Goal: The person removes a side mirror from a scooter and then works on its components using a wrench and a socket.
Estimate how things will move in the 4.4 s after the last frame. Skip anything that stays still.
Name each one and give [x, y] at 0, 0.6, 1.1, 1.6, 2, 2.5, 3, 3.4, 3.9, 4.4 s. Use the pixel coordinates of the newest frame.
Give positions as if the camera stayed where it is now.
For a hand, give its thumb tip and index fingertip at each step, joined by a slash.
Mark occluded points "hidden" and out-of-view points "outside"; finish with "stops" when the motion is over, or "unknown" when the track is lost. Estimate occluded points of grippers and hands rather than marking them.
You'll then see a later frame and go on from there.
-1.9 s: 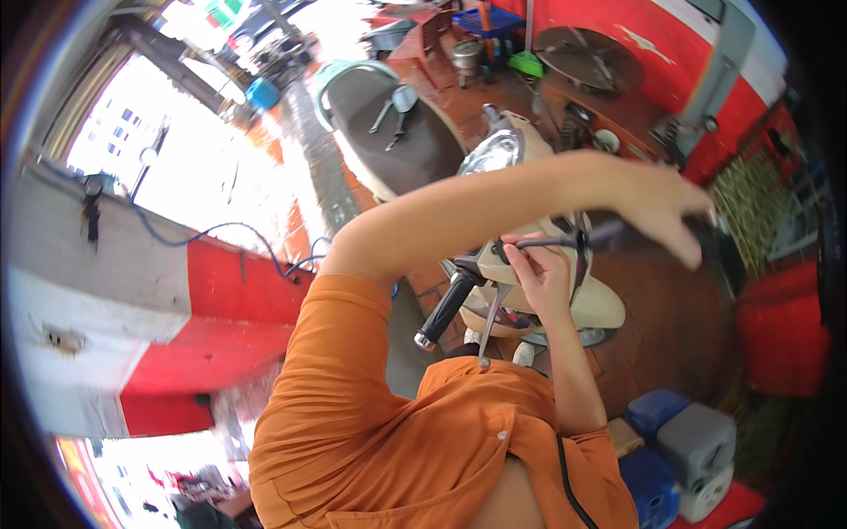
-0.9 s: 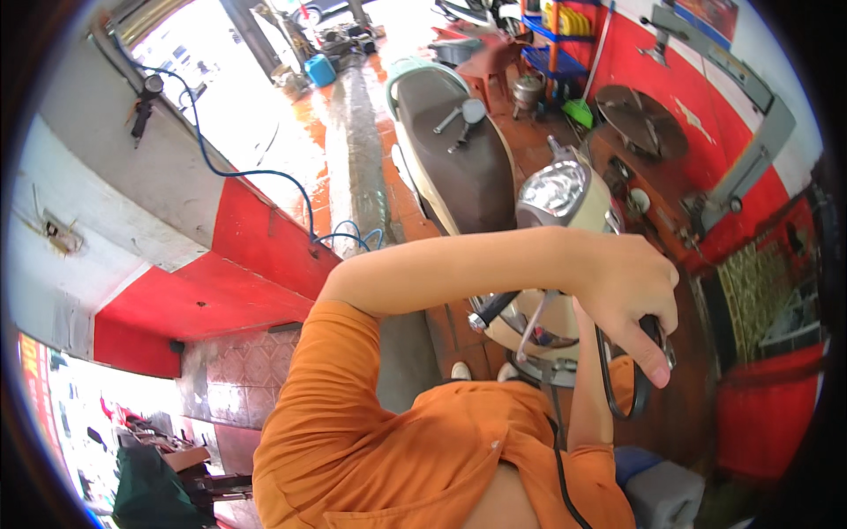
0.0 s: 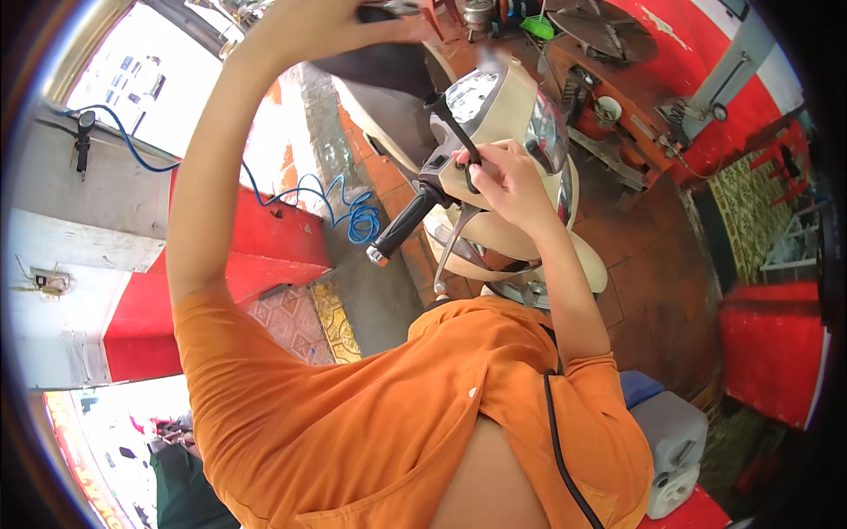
black scooter side mirror: [390, 73] [552, 157] [484, 48] [385, 243] [633, 132] [388, 58] [493, 242] [566, 127] [352, 100] hidden
silver open-end wrench: [394, 9] [594, 361] [477, 349] [325, 317] [738, 83] [682, 197] [475, 397] [694, 133] [289, 39] [660, 191]
left hand: [407, 19]/outside [561, 311]/[617, 262] outside [391, 306]/[394, 180] [645, 191]/[655, 161] outside [508, 374]/[529, 253] [637, 99]/[627, 68] [325, 53]/[264, 65] [645, 145]/[663, 137]
right hand: [469, 173]/[461, 160] [478, 172]/[477, 157] [469, 164]/[461, 155] [473, 172]/[471, 159] [474, 171]/[473, 155] [461, 171]/[452, 161] [466, 176]/[456, 161] [474, 170]/[465, 159] [459, 165]/[462, 154] [477, 169]/[473, 157]

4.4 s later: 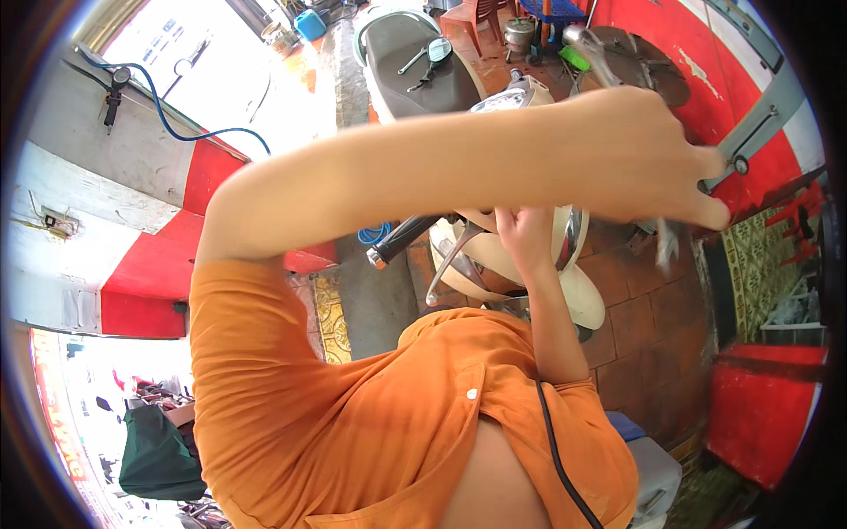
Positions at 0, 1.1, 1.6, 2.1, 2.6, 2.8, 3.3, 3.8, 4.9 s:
black scooter side mirror: hidden [626, 264] [445, 80] [565, 314] [517, 98] [419, 89] [609, 307] [457, 66] [571, 139]
silver open-end wrench: [662, 238] [656, 259] [482, 36] [549, 237] [476, 67] [459, 39] [643, 261] hidden [650, 105]
left hand: [655, 191]/[674, 185] [599, 216]/[632, 199] [480, 40]/[438, 18] [504, 258]/[535, 186] [563, 40]/[546, 31] [439, 45]/[415, 32] [594, 267]/[591, 221] [505, 31]/[487, 8] [636, 137]/[618, 90]
right hand: [492, 187]/[491, 175] [509, 193]/[505, 182] [469, 173]/[470, 171] [496, 186]/[492, 170] [480, 178]/[479, 167] [483, 182]/[477, 168] [502, 186]/[495, 178] [478, 173]/[482, 166] [499, 174]/[499, 162]

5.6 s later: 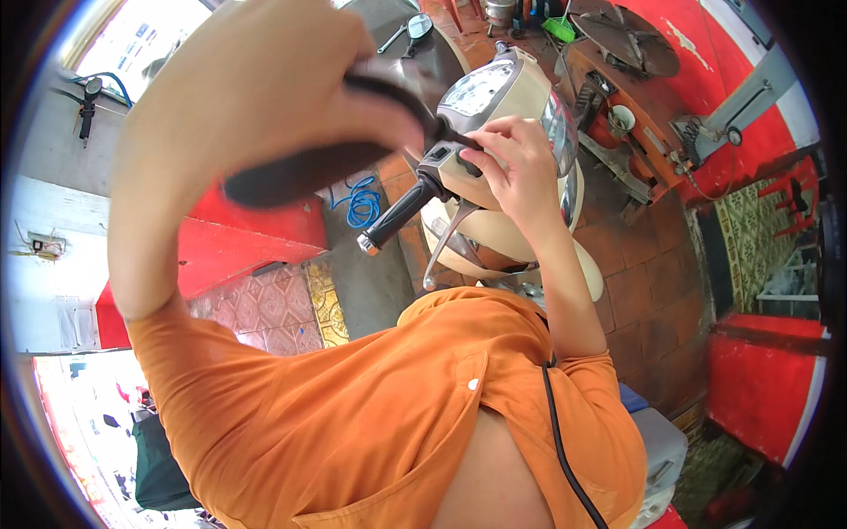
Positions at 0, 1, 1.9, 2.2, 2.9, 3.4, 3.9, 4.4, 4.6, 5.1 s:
black scooter side mirror: [337, 156] [581, 125] [364, 175] [583, 231] [621, 173] [617, 134] [600, 107] [518, 32] [442, 57] [494, 51]
silver open-end wrench: [390, 73] [714, 136] [285, 242] [447, 300] [459, 144] [457, 138] [461, 141] [411, 89] [349, 108] [349, 153]
left hand: [397, 125]/[341, 68] [684, 131]/[685, 109] [318, 288]/[292, 211] [448, 280]/[446, 257] [470, 171]/[481, 147] [463, 163]/[475, 142] [467, 173]/[475, 152] [434, 111]/[437, 106] [366, 115]/[381, 118] [361, 155]/[373, 162]
right hand: [461, 153]/[470, 136] [487, 145]/[488, 139] [472, 160]/[456, 148] [474, 160]/[467, 145] [464, 177]/[487, 155] [471, 182]/[494, 157] [492, 169]/[498, 140] [497, 87]/[492, 112] [444, 111]/[448, 103] [491, 105]/[493, 107]

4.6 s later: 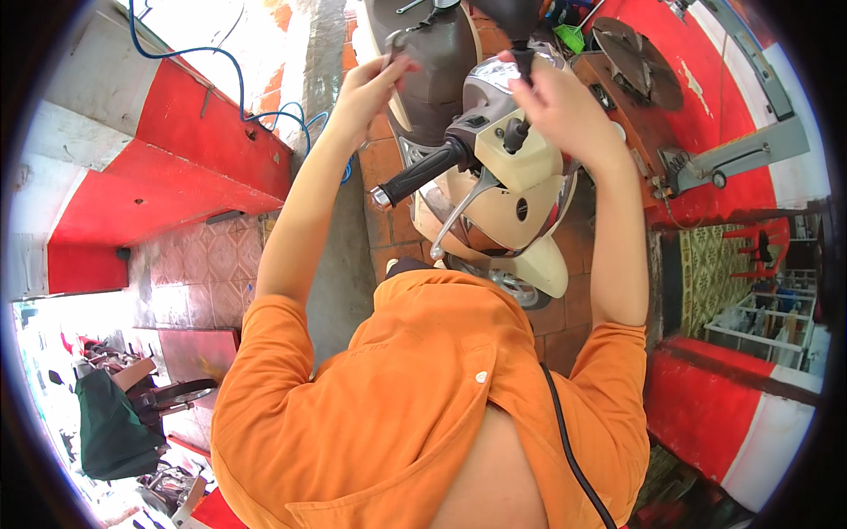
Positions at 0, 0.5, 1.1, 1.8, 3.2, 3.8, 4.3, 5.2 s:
black scooter side mirror: [519, 33] [574, 47] [702, 111] [716, 147] [712, 202] [676, 299] [634, 261] [659, 301]
silver open-end wrench: [393, 50] [379, 96] [478, 147] [503, 220] [486, 219] [486, 203] [486, 200] [440, 199]
left hand: [412, 63]/[422, 70] [393, 101]/[400, 113] [491, 159]/[484, 154] [542, 230]/[530, 201] [493, 219]/[499, 210] [503, 220]/[495, 222] [504, 229]/[499, 215] [480, 227]/[479, 248]
right hand: [505, 84]/[506, 77] [555, 94]/[552, 96] [679, 131]/[664, 117] [680, 171]/[662, 153] [635, 203]/[623, 182] [602, 239]/[601, 228] [628, 234]/[595, 236] [609, 306]/[612, 300]

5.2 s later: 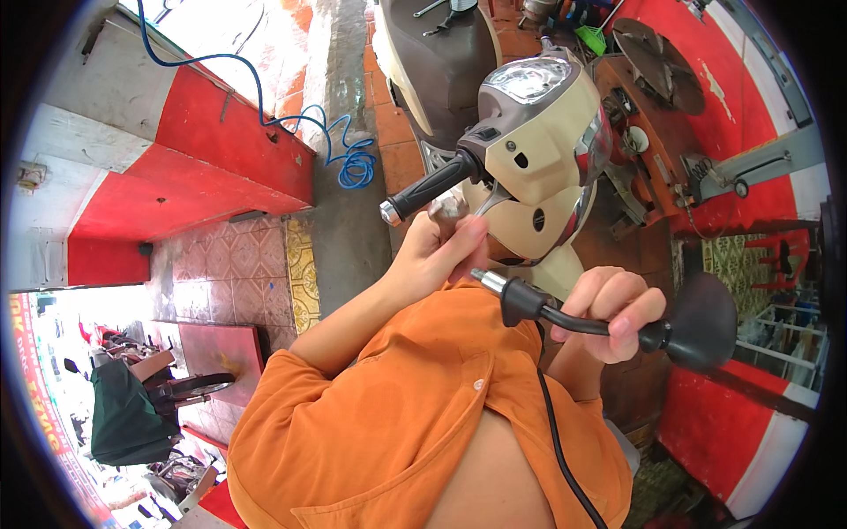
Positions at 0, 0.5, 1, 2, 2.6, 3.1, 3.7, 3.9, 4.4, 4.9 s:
black scooter side mirror: [662, 331] [662, 335] [665, 337] [659, 171] [304, 66] [248, 134] [220, 147] [228, 158] [217, 171] [210, 201]
silver open-end wrench: [447, 214] [460, 235] [432, 263] [449, 201] [333, 204] [339, 198] [332, 211] [329, 213] [325, 227] [323, 231]
left hand: [486, 244]/[486, 265] [490, 239]/[494, 284] [493, 261]/[495, 286] [517, 286]/[501, 211] [367, 170]/[393, 160] [354, 156]/[383, 159] [346, 167]/[366, 169] [341, 169]/[360, 172] [343, 175]/[360, 173] [332, 184]/[348, 176]
right hand: [610, 332]/[613, 326] [606, 331]/[607, 328] [605, 337]/[605, 334] [561, 223]/[555, 208] [468, 230]/[490, 173] [453, 251]/[479, 231] [454, 235]/[468, 216] [447, 237]/[460, 224] [437, 249]/[448, 228] [447, 221]/[444, 226]

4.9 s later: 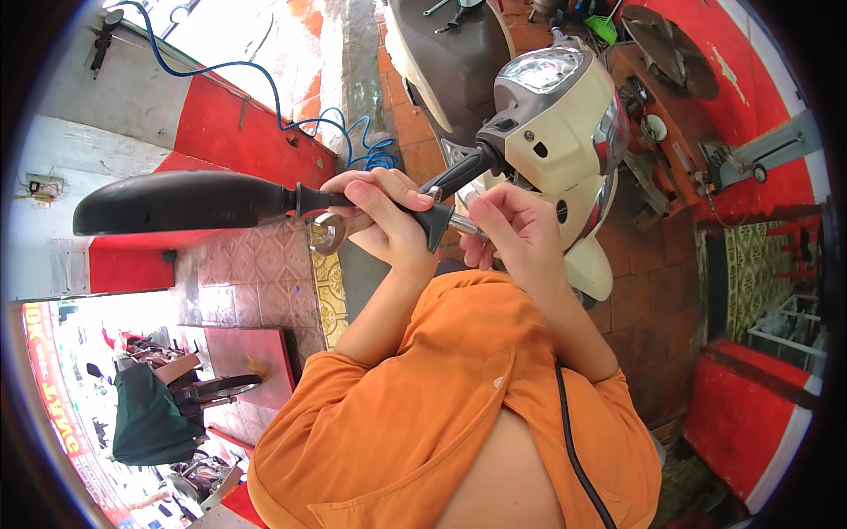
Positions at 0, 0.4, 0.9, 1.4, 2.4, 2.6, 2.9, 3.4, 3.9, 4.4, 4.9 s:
black scooter side mirror: [232, 201] [235, 209] [235, 185] [228, 216] [230, 186] [224, 186] [227, 202] [230, 229] [225, 228] [222, 236] [226, 239]
silver open-end wrench: [344, 226] [353, 230] [346, 222] [348, 235] [329, 212] [324, 213] [337, 221] [342, 232] [326, 233] stops
left hand: [351, 180]/[367, 172] [359, 181]/[375, 170] [360, 176]/[374, 170] [358, 185]/[374, 176] [337, 162]/[353, 159] [334, 166]/[350, 160] [348, 171]/[366, 160] [343, 173]/[365, 168] [330, 179]/[348, 175] [326, 187]/[348, 175] [322, 192]/[339, 177]
right hand: [468, 213]/[465, 218] [464, 222]/[468, 230] [468, 210]/[483, 241] [474, 215]/[482, 252] [450, 217]/[449, 236] [448, 215]/[458, 204] [449, 215]/[450, 237] [479, 195]/[464, 242] [450, 231]/[451, 239] [445, 239]/[450, 236] [444, 217]/[444, 207]

